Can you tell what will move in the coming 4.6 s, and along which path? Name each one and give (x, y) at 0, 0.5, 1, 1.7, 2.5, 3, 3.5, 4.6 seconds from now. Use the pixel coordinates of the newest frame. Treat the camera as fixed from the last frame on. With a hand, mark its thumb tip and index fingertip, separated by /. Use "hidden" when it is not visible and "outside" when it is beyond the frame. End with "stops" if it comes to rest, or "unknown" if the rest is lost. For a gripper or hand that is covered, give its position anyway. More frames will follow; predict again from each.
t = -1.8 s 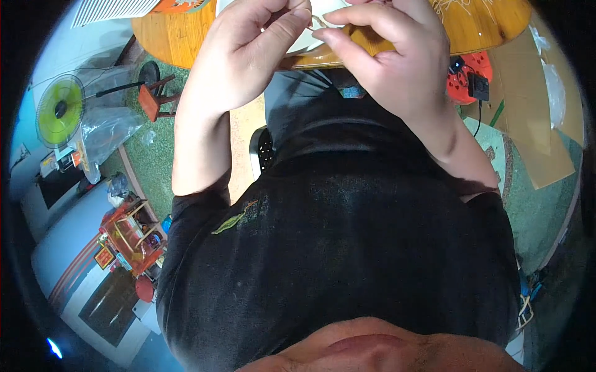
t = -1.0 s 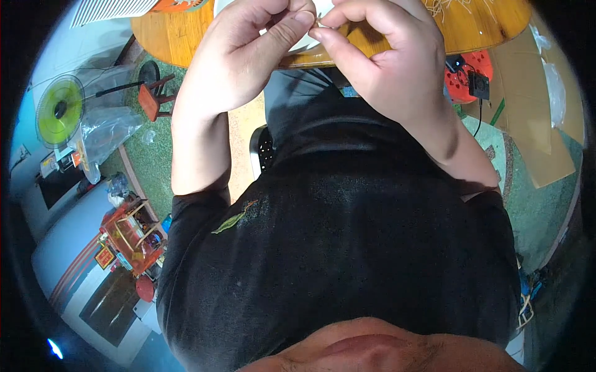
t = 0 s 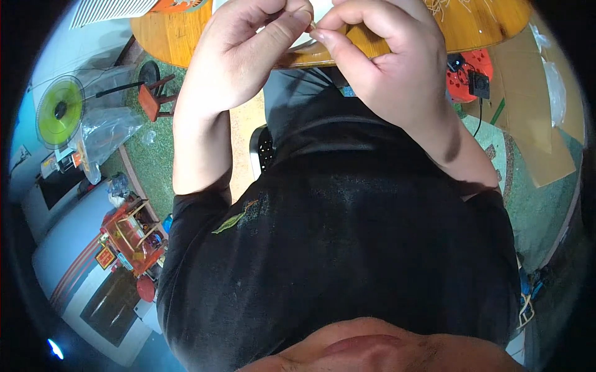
piece of beige twine: (313, 24) (323, 23) (310, 23) (316, 28) (309, 14) (352, 13) (365, 28) (348, 22)
left hand: (311, 12)/(311, 23) (309, 0)/outside outside outside outside outside (361, 41)/(367, 33) (345, 23)/(343, 19)
right hand: (325, 30)/(350, 26) (346, 43)/(364, 40) (337, 48)/(336, 44) (342, 53)/(322, 48) (335, 13)/(334, 17) (343, 35)/(329, 33) (369, 41)/(363, 31) (369, 30)/(374, 20)

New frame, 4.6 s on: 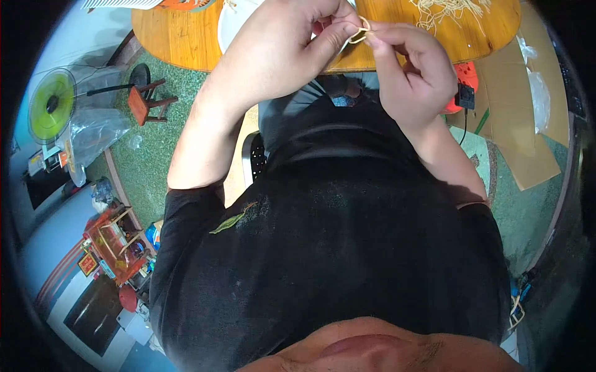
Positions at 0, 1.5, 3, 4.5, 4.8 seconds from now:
orange paper bucket with white inside: (282, 28) (277, 40) outside outside outside
left hand: (362, 30)/(361, 28) (348, 114)/(329, 62) unknown
right hand: (375, 40)/(382, 32) (376, 48)/(402, 48) unknown

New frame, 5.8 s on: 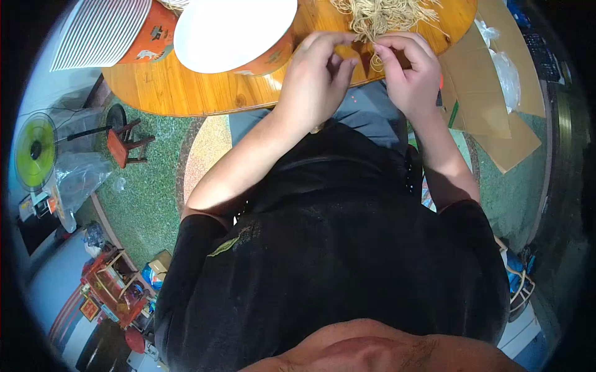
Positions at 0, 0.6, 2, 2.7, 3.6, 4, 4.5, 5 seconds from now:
orange paper bucket with white inside: (237, 30) (237, 30) (237, 30) (237, 30) (235, 64) (234, 72) (234, 72) (245, 78)
piece of beige twine: (365, 39) (355, 39) (279, 117) (291, 102) (294, 46) (292, 81) (289, 110) (284, 76)
left hand: (353, 64)/(350, 45) (350, 45)/(343, 44) (280, 109)/(288, 121) (260, 112)/(240, 98) (226, 86)/(229, 65) (278, 96)/(277, 67) (277, 116)/(273, 111) (253, 81)/(250, 49)
right hand: (379, 47)/(381, 43) (367, 41)/(358, 17) (290, 106)/(280, 100) (322, 78)/(296, 69) (288, 57)/(282, 59) (294, 90)/(289, 92) (286, 120)/(283, 114) (290, 89)/(291, 90)

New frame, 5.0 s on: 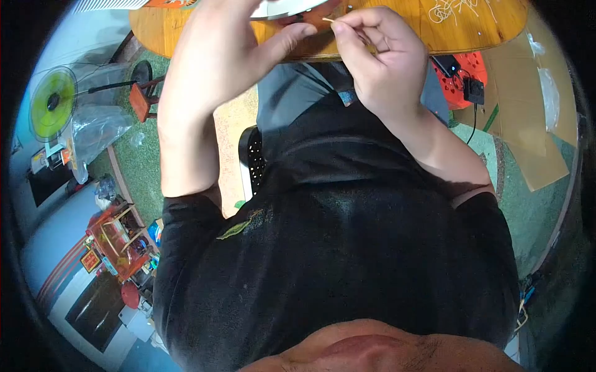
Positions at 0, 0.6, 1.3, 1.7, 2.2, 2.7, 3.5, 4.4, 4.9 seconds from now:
orange paper bucket with white inside: (289, 9) (291, 8) (299, 12) (299, 14) (299, 14) (294, 5) (294, 5) (298, 4) outside
piece of beige twine: (332, 21) (334, 14) (326, 13) (325, 13) (323, 20) (314, 9) (334, 11) (343, 11) outside
left hand: (298, 14)/outside (312, 27)/(323, 3) (317, 12)/(325, 10) (318, 5)/(329, 6) (316, 16)/(319, 16) outside (320, 13)/(326, 5) (332, 8)/(329, 8) outside
right hand: (336, 37)/(338, 37) (338, 20)/(351, 19) (333, 23)/(347, 21) (330, 23)/(347, 24) (334, 22)/(347, 22) (320, 38)/(322, 29) (343, 26)/(340, 15) outside (353, 14)/(364, 3)

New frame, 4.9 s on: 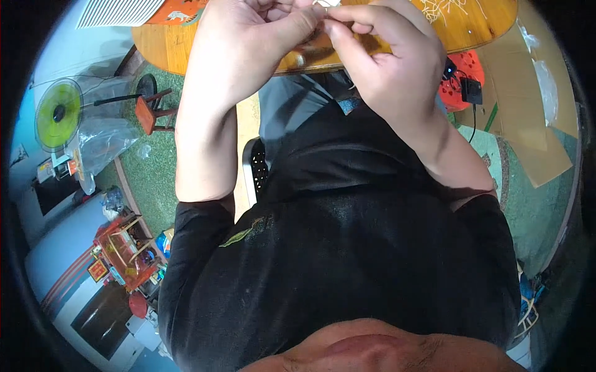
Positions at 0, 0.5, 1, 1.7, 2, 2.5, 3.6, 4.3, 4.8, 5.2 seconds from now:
piece of beige twine: (325, 9) (325, 9) (326, 14) (337, 11) (336, 12) (338, 11) (338, 12) (338, 17) (334, 14) (335, 28)
left hand: (320, 12)/(321, 12) (323, 10)/(321, 10) (320, 5)/(323, 3) (322, 15)/(325, 5) (338, 13)/(334, 2) (349, 13)/(333, 8) (354, 20)/(334, 20) (335, 28)/(329, 17) (326, 21)/(323, 18) (305, 15)/(303, 11)
right hand: (343, 26)/(352, 14) (344, 21)/(354, 9) (340, 10)/(343, 11) (351, 1)/(337, 5) (348, 2)/(334, 7) (354, 3)/(340, 11) (354, 10)/(338, 15) (351, 14)/(339, 16) (352, 15)/(361, 7) (350, 18)/(364, 7)

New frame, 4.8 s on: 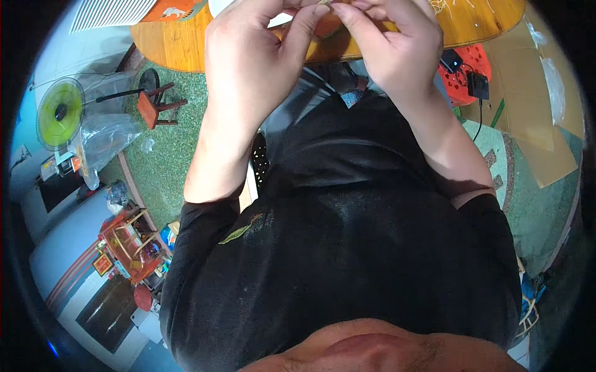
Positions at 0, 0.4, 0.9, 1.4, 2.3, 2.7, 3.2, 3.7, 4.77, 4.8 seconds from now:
piece of beige twine: (326, 4) (327, 19) (303, 8) (308, 22) (313, 8) (315, 3) outside (320, 2) (331, 5) (331, 5)
left hand: (317, 12)/(313, 9) (294, 7)/(291, 3) (282, 7)/(281, 2) (267, 37)/(284, 33) outside outside outside outside (327, 5)/outside (324, 5)/outside
right hand: (346, 5)/outside (343, 8)/outside (326, 10)/(337, 1) outside (345, 13)/outside (331, 12)/(338, 5) outside outside outside outside

